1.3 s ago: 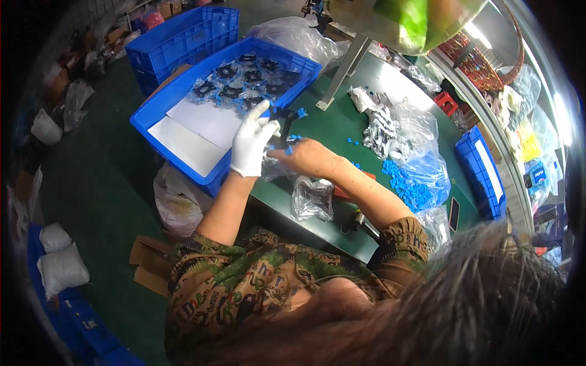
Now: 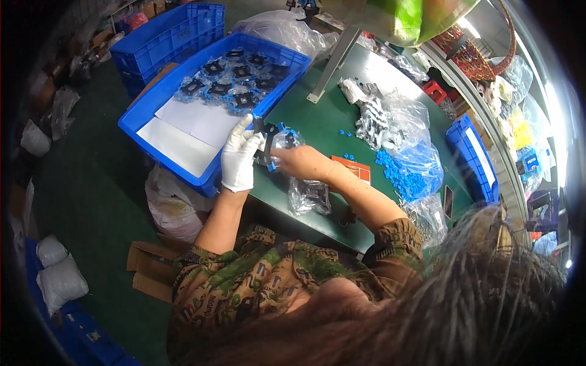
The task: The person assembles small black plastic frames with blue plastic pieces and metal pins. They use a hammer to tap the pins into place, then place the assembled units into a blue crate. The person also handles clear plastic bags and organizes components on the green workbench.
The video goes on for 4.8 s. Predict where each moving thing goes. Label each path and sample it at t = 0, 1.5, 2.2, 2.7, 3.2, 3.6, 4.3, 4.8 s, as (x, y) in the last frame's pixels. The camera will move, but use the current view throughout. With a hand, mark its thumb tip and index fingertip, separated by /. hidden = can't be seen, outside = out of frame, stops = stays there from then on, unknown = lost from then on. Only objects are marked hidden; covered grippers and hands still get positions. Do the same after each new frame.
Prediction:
black frame with blue corner pieces: (266, 145) (276, 141) (286, 144) (285, 145) (279, 143) (279, 138) (166, 110) (172, 110)
plastic-wrapped stack of assembled frames: (287, 143) (287, 143) (294, 155) (293, 156) (290, 155) (288, 150) (170, 117) (174, 116)
left hand: (256, 137)/(249, 117) (267, 135)/(261, 119) (282, 136)/(281, 125) (281, 137)/(280, 130) (279, 141)/(267, 122) (276, 141)/(266, 119) (170, 109)/(168, 99) (167, 107)/(163, 99)
right hand: (278, 165)/(270, 154) (289, 162)/(294, 135) (311, 165)/(311, 152) (318, 188)/(318, 175) (312, 205)/(310, 194) (317, 201)/(316, 190) (318, 204)/(317, 194) (325, 202)/(323, 193)

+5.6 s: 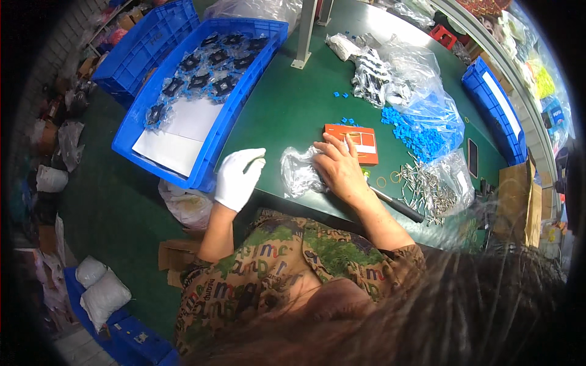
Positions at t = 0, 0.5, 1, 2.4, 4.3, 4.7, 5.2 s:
black four-armed frame: (303, 170) (302, 170) (296, 153) (334, 122) (327, 119) (335, 177) (356, 203)
small clear plastic bag: (300, 171) (302, 168) (310, 154) (343, 128) hidden hidden hidden
left hand: (260, 163)/(259, 153) (300, 167)/(290, 154) (292, 151)/(287, 150) (328, 127)/(332, 107) (320, 103)/(332, 100) (328, 170)/(338, 159) (349, 195)/(358, 192)
right hand: (317, 167)/(316, 160) (318, 169)/(313, 162) (318, 169)/(318, 160) (353, 131)/(351, 126) (425, 176)/(426, 170) (412, 187)/(412, 180) (416, 179)/(417, 174)

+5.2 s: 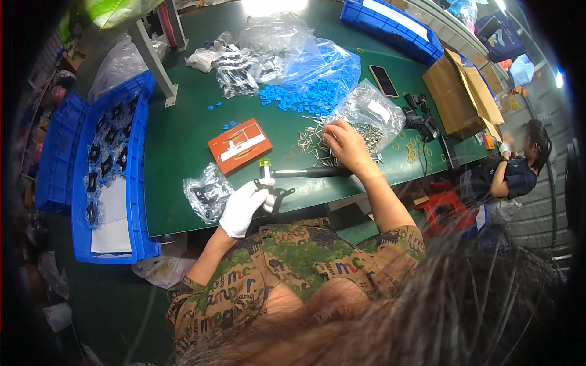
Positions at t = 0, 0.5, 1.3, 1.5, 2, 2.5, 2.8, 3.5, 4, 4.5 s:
black four-armed frame: (272, 195) (270, 185) (273, 190) (274, 194) (275, 203) (272, 222) (272, 223) (267, 210) stops
metal pin: hidden (275, 181) (280, 187) (276, 193) (276, 195) (271, 207) (271, 207) (269, 199) stops
left hand: (264, 191)/(273, 182) (271, 192)/(275, 178) (273, 194)/(278, 187) (273, 197)/(275, 188) (273, 204)/(278, 207) (270, 213)/(277, 218) (269, 213)/(276, 218) (267, 205)/(274, 209) (268, 203)/(276, 206) (269, 202)/(277, 205)
right hand: (326, 137)/(325, 131) (281, 183)/(279, 177) (287, 186)/(274, 167) (280, 197)/(267, 170) (276, 193)/(266, 174) (277, 204)/(269, 200) (272, 205)/(267, 199) (311, 148)/(308, 139) (285, 95)/(284, 92) (269, 104)/(268, 98)

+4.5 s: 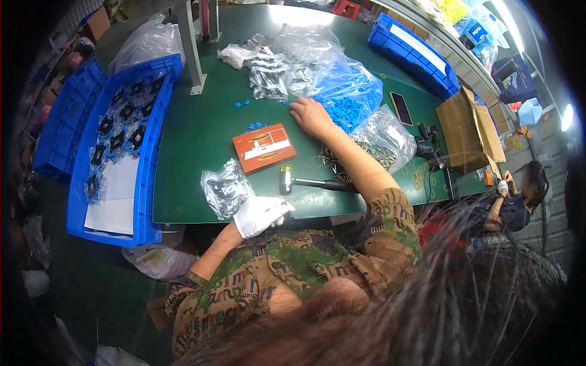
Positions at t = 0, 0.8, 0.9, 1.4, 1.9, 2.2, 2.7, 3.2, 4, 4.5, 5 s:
black four-armed frame: (281, 212) (284, 216) (284, 216) (285, 215) (284, 216) (284, 216) (285, 216) (285, 216) (285, 216) (281, 232) (284, 238)
metal pin: (285, 203) (286, 206) (286, 206) (287, 204) (286, 205) (287, 205) (286, 204) (286, 205) (287, 204) (280, 227) hidden
handful of blue plastic pieces: (307, 112) (307, 140) stops
small blue plastic piece: hidden hidden hidden hidden hidden hidden hidden hidden (308, 155) (290, 204) (285, 227)
left hand: (283, 207)/(289, 211) (285, 211)/(290, 213) (285, 211)/(290, 213) (286, 210)/(290, 213) (285, 210)/(291, 212) (285, 211)/(291, 213) (285, 210)/(290, 212) (285, 210)/(290, 214) (287, 210)/(290, 215) (283, 234)/(276, 241) (283, 235)/(282, 239)
right hand: (293, 113)/(292, 106) (315, 160)/(317, 157) (312, 161)/(315, 158) (311, 158)/(310, 156) (299, 154)/(296, 151) (297, 165)/(289, 163) (314, 158)/(306, 153) (317, 151)/(318, 147) (310, 157)/(313, 153) (297, 204)/(302, 202) (291, 228)/(293, 226)

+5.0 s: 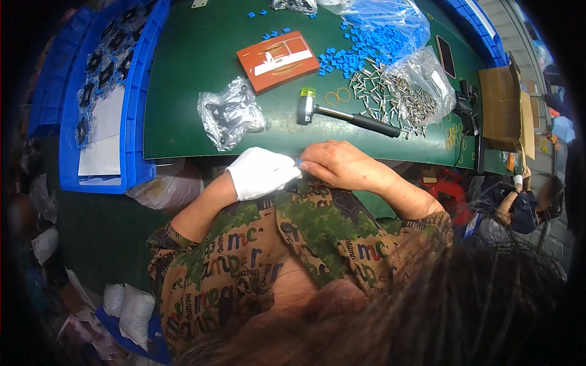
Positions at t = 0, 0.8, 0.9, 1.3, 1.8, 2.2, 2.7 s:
black four-armed frame: (295, 176) (296, 180) (296, 181) (294, 183) (261, 164) (293, 140) (301, 141)
small blue plastic piece: (299, 164) (299, 168) (298, 169) (296, 170) (279, 163) (264, 157) hidden
left hand: (294, 172)/(293, 177) (296, 180)/(286, 184) (295, 180)/(285, 185) (295, 181)/(289, 185) (268, 144)/(277, 155) (279, 135)/(296, 121) (291, 125)/(305, 124)
right hand: (306, 167)/(308, 164) (305, 172)/(309, 169) (304, 172)/(309, 171) (300, 172)/(311, 174) (329, 135)/(331, 133) (361, 95)/(363, 84) (358, 87)/(357, 82)

